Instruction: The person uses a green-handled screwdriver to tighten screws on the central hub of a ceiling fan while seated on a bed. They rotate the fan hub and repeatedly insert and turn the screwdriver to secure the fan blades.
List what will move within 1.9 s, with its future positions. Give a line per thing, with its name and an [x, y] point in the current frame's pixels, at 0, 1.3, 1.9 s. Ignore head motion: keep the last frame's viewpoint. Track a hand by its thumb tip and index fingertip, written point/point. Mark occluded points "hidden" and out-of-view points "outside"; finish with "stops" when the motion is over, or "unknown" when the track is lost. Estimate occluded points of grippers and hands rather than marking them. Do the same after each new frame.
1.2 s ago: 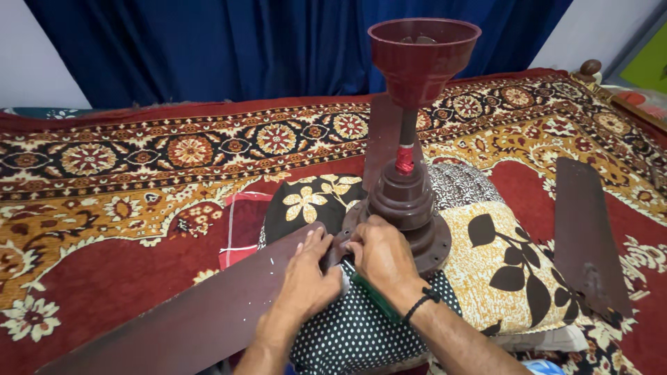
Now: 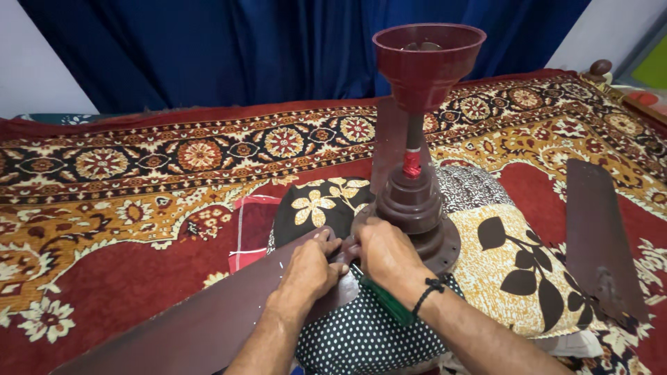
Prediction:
left hand: [344, 270]/[337, 238] [336, 257]/[314, 206] [345, 222]/[323, 207]
right hand: [359, 248]/[361, 243] [358, 250]/[363, 241] [357, 230]/[357, 226]

